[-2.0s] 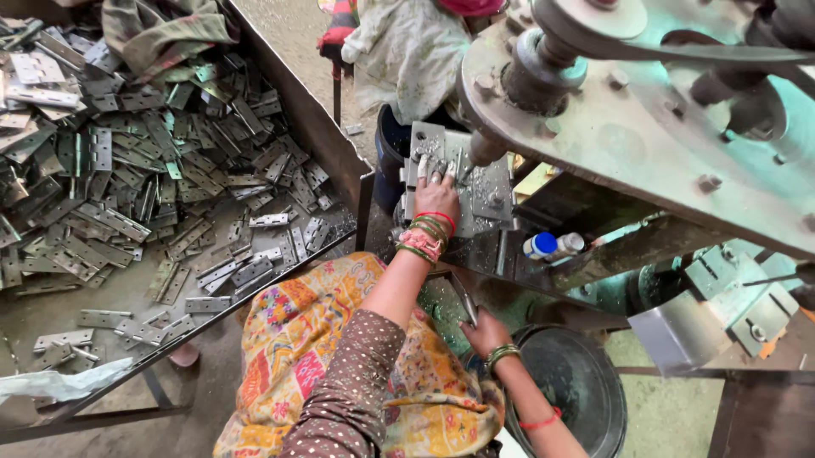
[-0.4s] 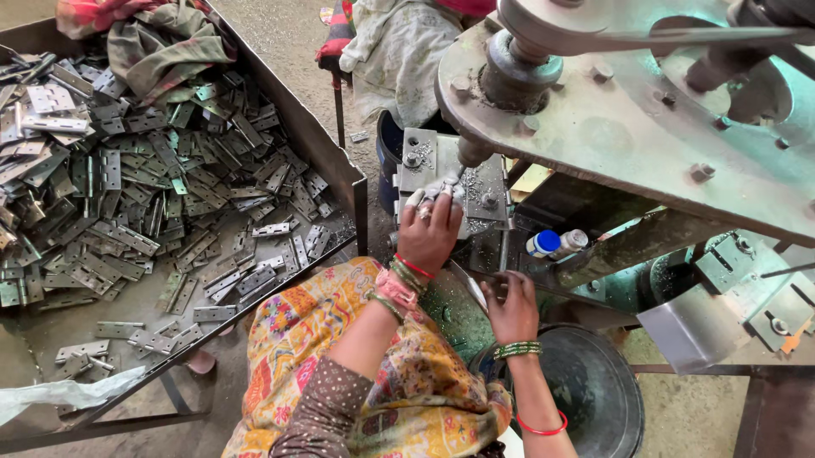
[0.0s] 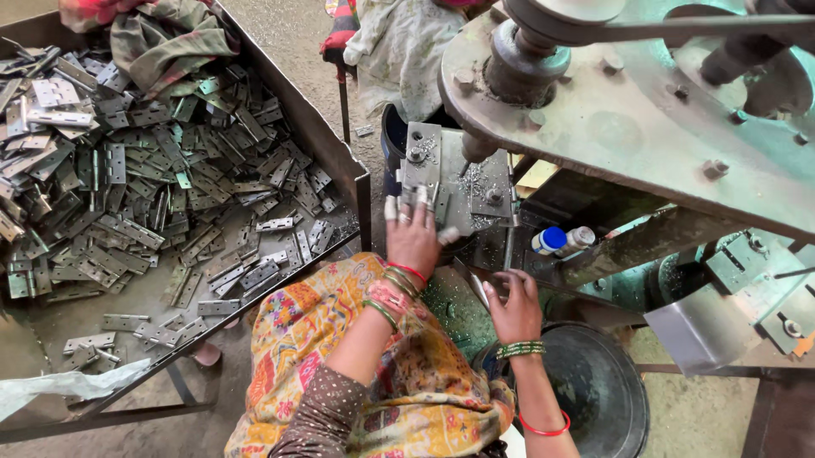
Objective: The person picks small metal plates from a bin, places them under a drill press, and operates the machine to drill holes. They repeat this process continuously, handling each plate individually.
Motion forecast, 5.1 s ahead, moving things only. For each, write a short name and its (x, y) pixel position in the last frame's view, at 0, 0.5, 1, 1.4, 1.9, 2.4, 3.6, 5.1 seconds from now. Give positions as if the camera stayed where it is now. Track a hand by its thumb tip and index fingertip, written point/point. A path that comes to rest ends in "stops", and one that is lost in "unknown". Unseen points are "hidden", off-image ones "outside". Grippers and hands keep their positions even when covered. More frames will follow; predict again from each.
drill press feed lever: (475, 284) (468, 285) (463, 297) (465, 297) (469, 288) (473, 293) (465, 290) (484, 269)
small steel hinge plate: (441, 206) (440, 193) (440, 190) (441, 173) (442, 171) (450, 176) (439, 163) (441, 161)
left hand: (442, 230)/(431, 210) (448, 218)/(446, 211) (450, 217)/(448, 213) (451, 197)/(447, 196) (449, 203)/(446, 203) (448, 208)/(445, 206) (445, 196)/(443, 198) (250, 282)/(225, 263)
right hand: (487, 286)/(499, 277) (481, 292)/(493, 287) (462, 322)/(482, 303) (462, 315)/(481, 308) (465, 312)/(486, 304) (466, 319)/(488, 310) (463, 314)/(483, 309) (489, 296)/(511, 289)

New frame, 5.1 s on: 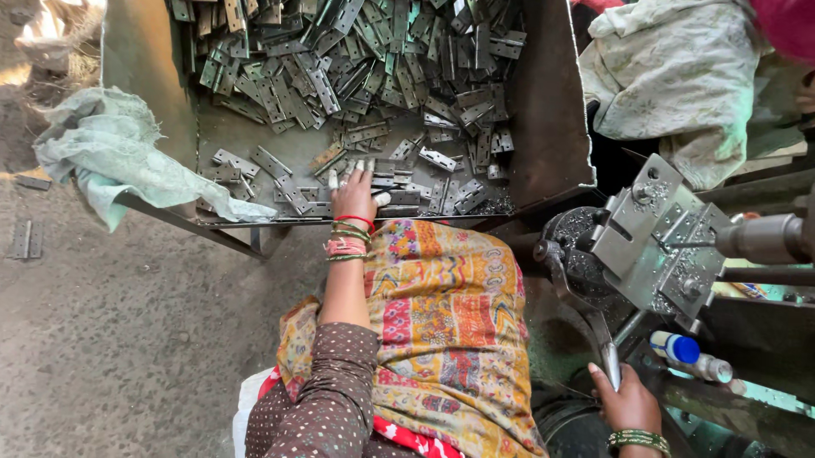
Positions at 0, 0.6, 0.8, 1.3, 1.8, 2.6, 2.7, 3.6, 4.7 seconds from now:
drill press feed lever: (601, 337) (604, 342) (601, 339) (580, 335) (582, 343) (539, 341) (545, 338) (572, 342) (585, 357)
small steel hinge plate: (679, 229) (679, 229) (679, 229) (679, 229) (679, 229) (679, 229) (679, 229) (689, 208) hidden
small steel hinge plate: (373, 174) (396, 171) (423, 173) (587, 232) (612, 273) (623, 249) (628, 240) (637, 229) (626, 260)
left hand: (379, 197)/(370, 166) (406, 179)/(400, 167) (425, 184)/(419, 167) (577, 252)/(599, 237) (603, 308)/(608, 285) (614, 274)/(609, 268) (613, 273)/(609, 268) (614, 264)/(605, 263) (610, 297)/(623, 274)
right hand: (594, 367)/(612, 371) (591, 367)/(609, 369) (590, 366)/(605, 368) (567, 357)/(589, 366) (561, 359)/(591, 363) (530, 364)/(545, 369) (528, 363)/(546, 366) (544, 367)/(572, 370) (606, 364)/(618, 360)

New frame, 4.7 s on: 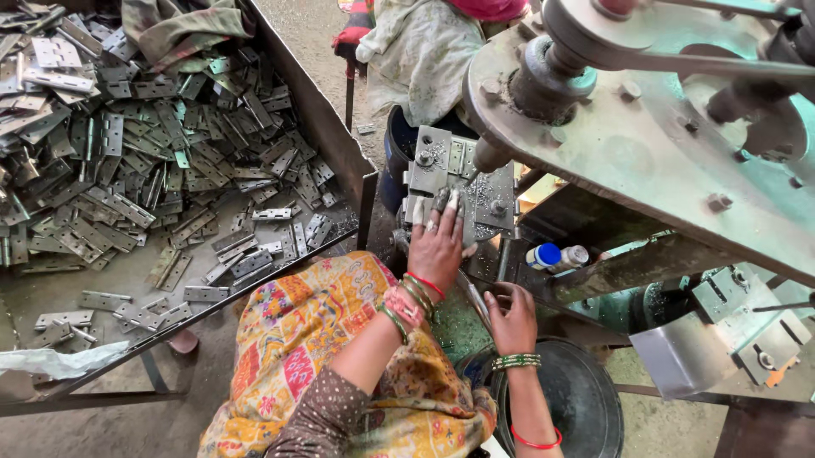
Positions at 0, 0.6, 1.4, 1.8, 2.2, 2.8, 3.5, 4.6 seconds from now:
drill press feed lever: (474, 296) (476, 293) (483, 267) (482, 273) (487, 271) (472, 276) (475, 283) (463, 298)
small steel hinge plate: (448, 204) (452, 157) (460, 217) (463, 196) (462, 203) (450, 197) (453, 182) (453, 177)
left hand: (455, 238)/(455, 215) (459, 197)/(454, 181) (461, 246)/(461, 229) (469, 215)/(467, 209) (458, 229)/(446, 204) (454, 229)/(453, 229) (458, 219)/(456, 218) (457, 211)/(455, 211)
right hand: (489, 292)/(499, 283) (492, 294)/(503, 287) (493, 269)/(506, 265) (496, 269)/(506, 268) (483, 277)/(502, 267) (469, 302)/(492, 294) (471, 313)/(494, 303) (460, 323)/(484, 303)

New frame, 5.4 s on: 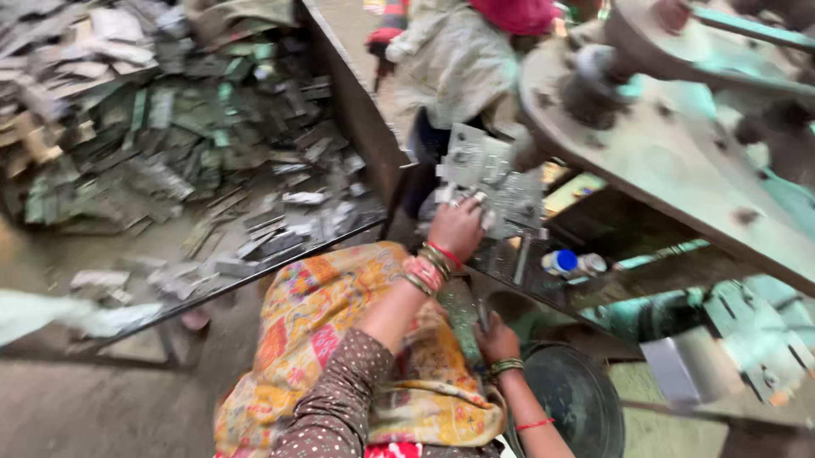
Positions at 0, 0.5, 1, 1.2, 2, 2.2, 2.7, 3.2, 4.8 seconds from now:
drill press feed lever: (480, 307) (503, 284) (513, 293) (508, 294) (507, 293) (504, 294) (497, 292) (500, 293) (519, 296)
small steel hinge plate: hidden hidden hidden (275, 228) (255, 229) (268, 210) (438, 208) (519, 221) (503, 224)
left hand: (486, 223)/(483, 213) (282, 234)/(270, 221) (282, 239)/(280, 229) (276, 239)/(270, 225) (272, 236)/(266, 228) (265, 221)/(246, 217) (430, 221)/(432, 208) (495, 261)/(497, 227) (428, 295)/(434, 283)
right hand: (476, 323)/(493, 313) (501, 310)/(523, 315) (503, 316)/(520, 313) (499, 319)/(515, 311) (496, 315)/(512, 305) (494, 315)/(511, 314) (493, 312)/(514, 313) (498, 313)/(517, 307) unknown

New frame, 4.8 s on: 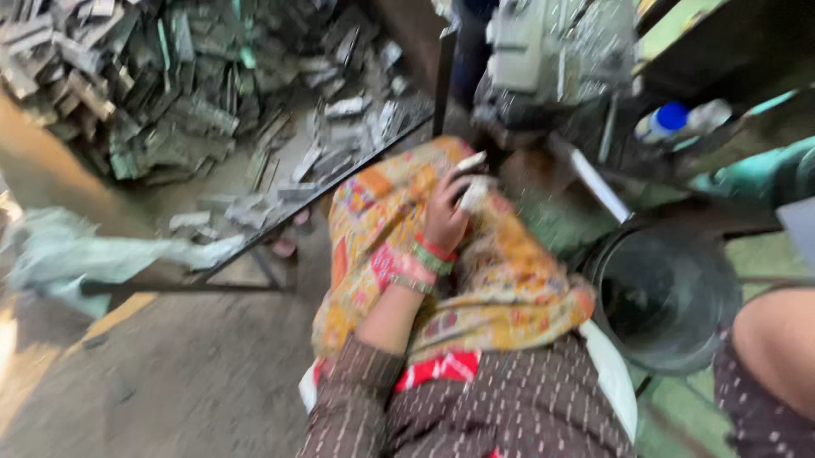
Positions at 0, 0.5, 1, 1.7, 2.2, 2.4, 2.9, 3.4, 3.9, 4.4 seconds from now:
drill press feed lever: (583, 172) (583, 172) (583, 172) (560, 174) (553, 193) (559, 187) (560, 184) (555, 194) (585, 181) (579, 178)
small steel hinge plate: (560, 70) (560, 70) (560, 70) (541, 45) (537, 50) (543, 39) (546, 32) (547, 19) (556, 77) (559, 55)
left hand: (477, 189)/(483, 175) (475, 195)/(481, 184) (527, 158)/(521, 121) (545, 85)/(542, 73) (548, 85)/(545, 84) (551, 77)/(546, 76) (550, 72)/(545, 76) (552, 55)/(548, 62) (555, 120)/(559, 101) (567, 87)/(569, 68)

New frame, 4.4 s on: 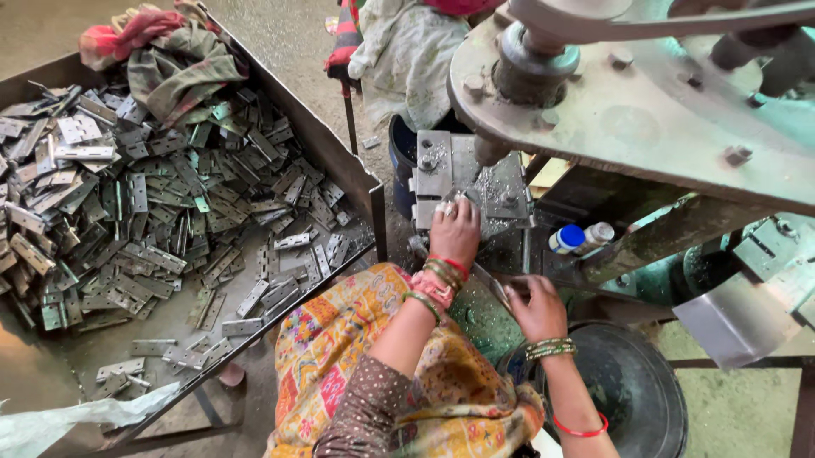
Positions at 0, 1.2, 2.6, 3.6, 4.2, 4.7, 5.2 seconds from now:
drill press feed lever: (497, 289) (483, 292) (484, 299) (492, 289) (499, 304) (463, 273) (486, 266)
small steel hinge plate: (461, 200) (454, 192) (455, 182) (455, 176) (464, 160) stops
left hand: (474, 219)/(472, 205) (463, 216)/(461, 211) (466, 207)/(462, 207) (461, 205)/(458, 205) (446, 229)/(442, 221) (426, 290)/(431, 278) (428, 280)/(430, 260)
right hand: (509, 287)/(517, 280) (490, 313)/(506, 302) (485, 320)/(501, 317) (486, 318)/(509, 309) (493, 318)/(510, 307) (471, 288)/(465, 277) (490, 275)/(492, 259)

